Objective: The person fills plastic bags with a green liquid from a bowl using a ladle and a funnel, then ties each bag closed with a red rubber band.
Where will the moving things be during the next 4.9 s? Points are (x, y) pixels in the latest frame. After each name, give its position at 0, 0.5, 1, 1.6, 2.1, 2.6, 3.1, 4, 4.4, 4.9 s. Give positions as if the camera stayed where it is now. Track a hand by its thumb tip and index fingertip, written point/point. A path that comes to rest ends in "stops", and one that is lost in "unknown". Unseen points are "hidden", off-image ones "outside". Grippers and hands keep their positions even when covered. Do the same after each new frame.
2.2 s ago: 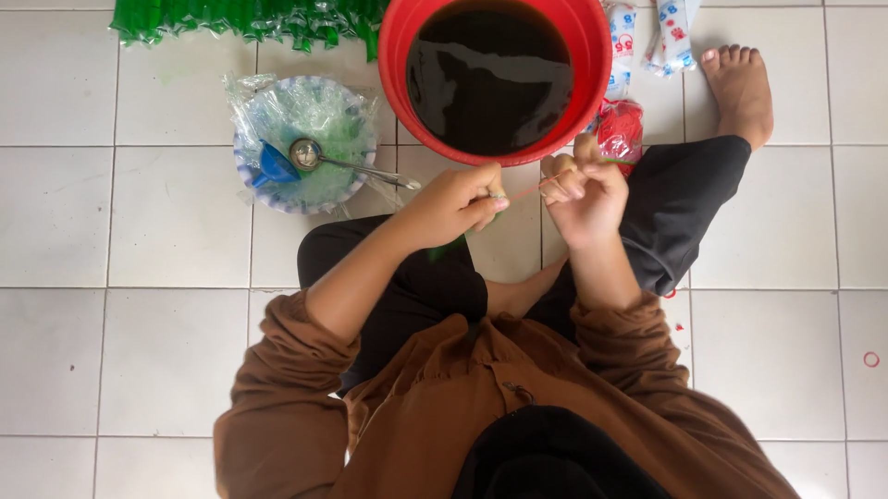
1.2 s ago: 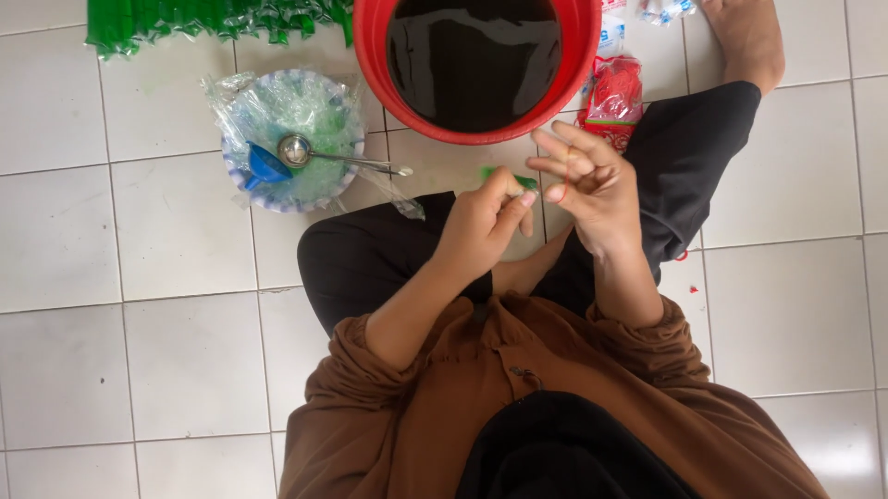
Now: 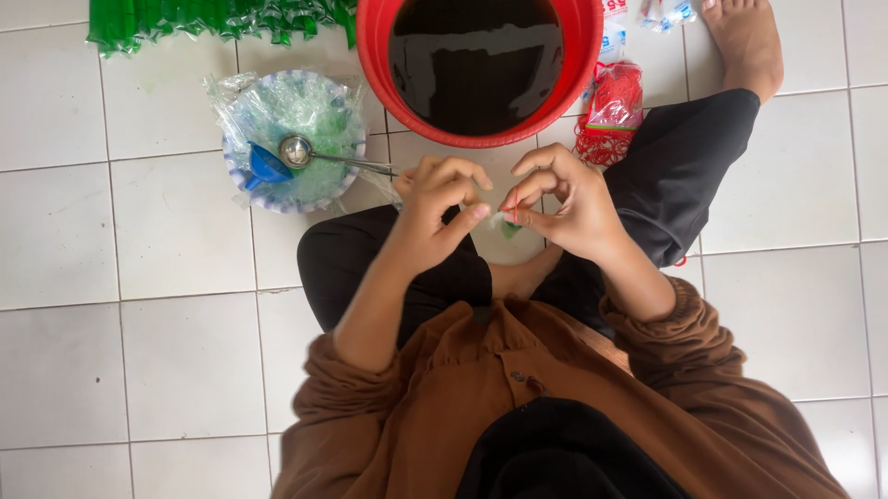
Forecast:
plastic bag of green liquid: (508, 226) (506, 246) (496, 243) (494, 240) (501, 242) (523, 248) (510, 210) (500, 232) (495, 242) (503, 250)
red rubber band: (515, 207) (501, 227) (463, 231) (487, 201) (498, 204) (519, 215) (532, 215) (520, 192) (510, 230) (501, 239)
left hand: (496, 207)/(485, 211) (502, 203)/(490, 216) (443, 228)/(446, 245) (498, 198)/(489, 168) (512, 217)/(508, 196) (533, 238)/(534, 207) (510, 208)/(500, 179) (498, 208)/(498, 192) (506, 227)/(532, 219) (508, 233)/(493, 240)
right hand: (504, 220)/(511, 174) (497, 237)/(506, 207) (504, 229)/(498, 238) (506, 223)/(504, 226) (503, 214)/(501, 196) (522, 208)/(522, 199) (577, 207)/(576, 206) (496, 220)/(527, 130) (501, 235)/(499, 148) (511, 248)/(489, 164)

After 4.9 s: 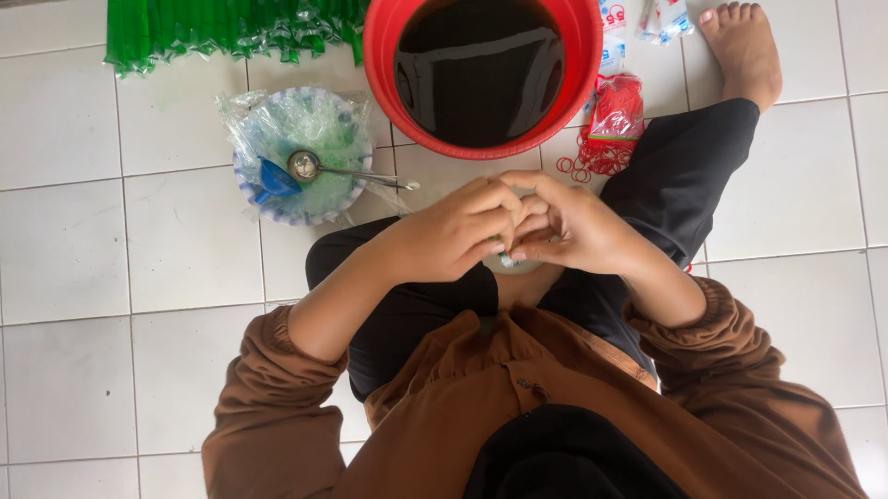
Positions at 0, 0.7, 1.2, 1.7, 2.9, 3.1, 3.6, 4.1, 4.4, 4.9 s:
plastic bag of green liquid: (506, 258) (491, 275) (491, 243) (497, 240) (520, 293) (544, 285) (542, 259) (524, 260) (548, 233) (548, 232)
red rubber band: (504, 247) (484, 223) (497, 213) (502, 233) (527, 255) (526, 258) (535, 232) (535, 222) (544, 207) (548, 205)
left hand: (511, 241)/(496, 248) (475, 237)/(500, 226) (508, 234)/(496, 185) (496, 217)/(485, 181) (530, 271)/(540, 236) (533, 276)/(548, 225) (546, 249)/(548, 209) (542, 232)/(536, 213) (545, 231)/(533, 221) (547, 231)/(535, 228)
right hand: (514, 256)/(491, 174) (514, 261)/(499, 216) (515, 233)/(513, 198) (505, 239)/(503, 223) (523, 257)/(533, 257) (533, 245)/(558, 254) (542, 222)/(566, 238) (577, 218)/(543, 203) (548, 209)/(535, 182) (542, 198)/(536, 179)

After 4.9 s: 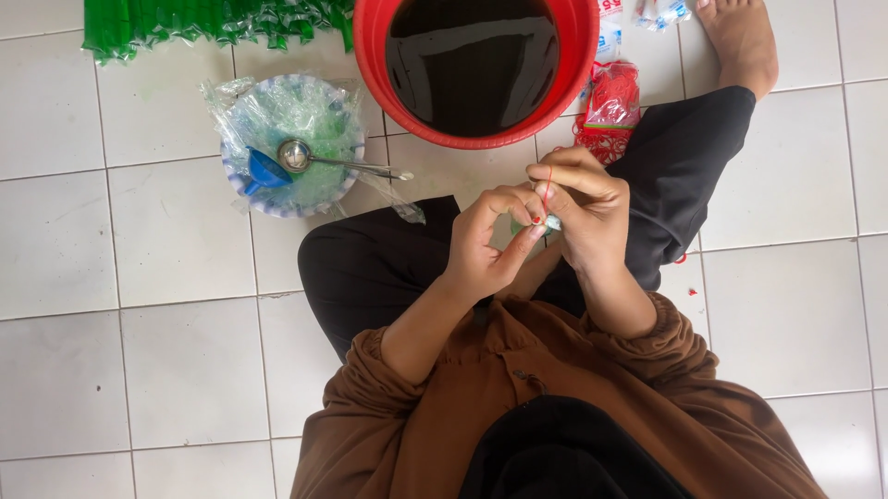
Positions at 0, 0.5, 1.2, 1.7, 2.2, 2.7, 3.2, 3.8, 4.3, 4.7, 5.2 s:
plastic bag of green liquid: (545, 225) (495, 212) (507, 231) (448, 198) (288, 32) outside hidden hidden hidden hidden hidden
red rubber band: (545, 197) (529, 200) (543, 196) (380, 80) (269, 1) hidden hidden hidden hidden hidden hidden
blue funnel: (265, 172) (265, 172) (265, 172) (265, 172) (265, 172) (265, 172) (265, 172) (278, 168) (418, 179) (520, 171) (502, 188)
left hand: (544, 223)/(533, 220) (525, 212)/(495, 195) (546, 251)/(540, 209) (475, 220)/(470, 186) (322, 66)/(285, 41) outside (291, 194)/(273, 179) (280, 192)/(260, 179) (420, 203)/(402, 187) (361, 163)/(345, 136) (316, 119)/(315, 121)
right hand: (539, 189)/(534, 170) (514, 210)/(514, 187) (526, 181)/(539, 193) (475, 175)/(472, 162) (477, 197)/(471, 191) (470, 203)/(465, 203) (465, 203)/(461, 196) (439, 244)/(431, 238) (418, 211)/(446, 151) (504, 197)/(543, 148) (494, 214)/(526, 167)

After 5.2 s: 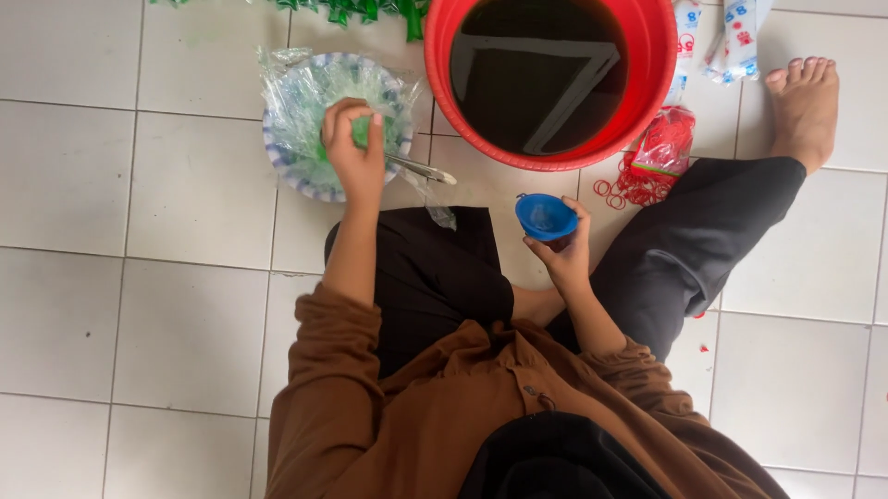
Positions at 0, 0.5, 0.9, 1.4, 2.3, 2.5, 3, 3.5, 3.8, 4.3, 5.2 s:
blue funnel: (545, 218) (603, 208) (611, 199) (615, 198) (542, 216) (524, 206) (398, 186) (418, 163) (412, 162) (432, 157) (499, 140)
metal ladle: (394, 158) (394, 158) (394, 158) (394, 158) (394, 158) (394, 158) (394, 158) (371, 151) (386, 138) (574, 125) (598, 129)
clear plastic bag: (366, 125) (497, 234) (534, 230) (536, 235) (499, 287) (483, 267) (431, 222) (431, 215) (431, 214) (434, 211) (467, 173)
left hand: (376, 115)/(374, 117) (505, 220)/(489, 217) (546, 228)/(536, 227) (535, 229)/(540, 226) (532, 245)/(514, 233) (512, 233)/(491, 227) (418, 206)/(404, 188) (427, 190)/(410, 157) (424, 190)/(403, 156) (436, 186)/(423, 177) (490, 163)/(479, 158)
right hand: (530, 240)/(572, 201) (566, 238)/(614, 181) (564, 224)/(630, 176) (572, 224)/(630, 171) (528, 267)/(577, 229) (523, 266)/(557, 211) (479, 218)/(471, 179) (427, 181)/(426, 174) (442, 173)/(446, 178) (598, 174)/(609, 161) (643, 157)/(642, 149)

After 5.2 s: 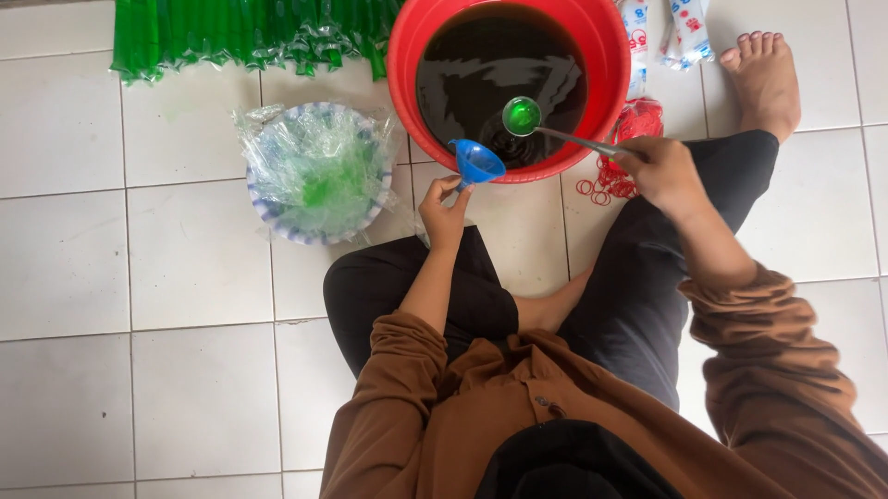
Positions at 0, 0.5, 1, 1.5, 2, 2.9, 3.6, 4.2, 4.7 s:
blue funnel: (477, 162) (475, 162) (465, 173) (460, 169) (468, 167) (464, 173) (466, 167) (476, 151) (473, 155)
metal ladle: (570, 137) (528, 180) (524, 194) (549, 156) (565, 134) (526, 193) (541, 159) (563, 142) (529, 170)
left hand: (472, 185)/(461, 182) (473, 184)/(461, 183) (466, 188)/(449, 197) (464, 188)/(445, 196) (468, 188)/(453, 190) (467, 189)/(450, 198) (467, 186)/(452, 193) (474, 175)/(462, 176) (471, 176)/(458, 180)
right hand: (618, 157)/(616, 149) (586, 214)/(581, 198) (595, 244)/(581, 225) (588, 186)/(581, 171) (631, 158)/(619, 152) (600, 244)/(584, 226) (589, 177)/(579, 168) (643, 175)/(622, 160) (597, 225)/(583, 204)

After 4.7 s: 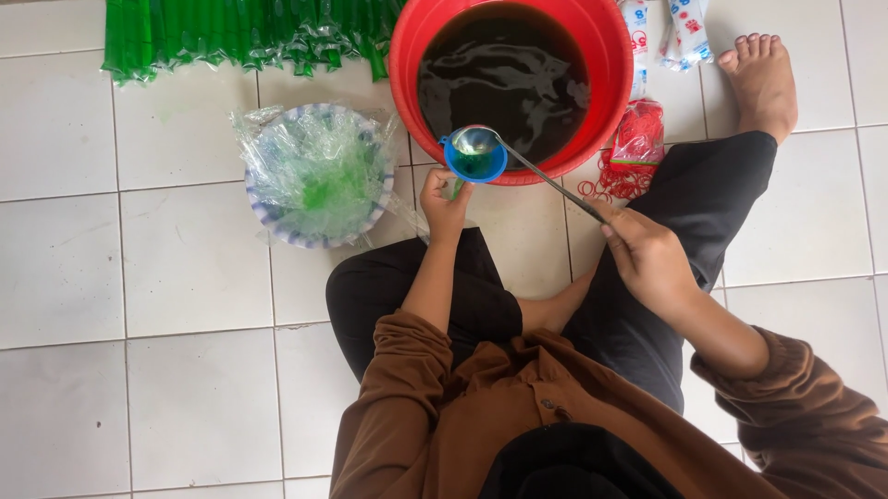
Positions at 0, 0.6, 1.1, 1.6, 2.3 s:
metal ladle: (536, 171) (552, 152) (566, 147) (544, 171) (542, 169)
right hand: (604, 225)/(590, 204) (589, 180)/(579, 166) (629, 177)/(615, 163) (626, 217)/(605, 197) (612, 230)/(600, 206)

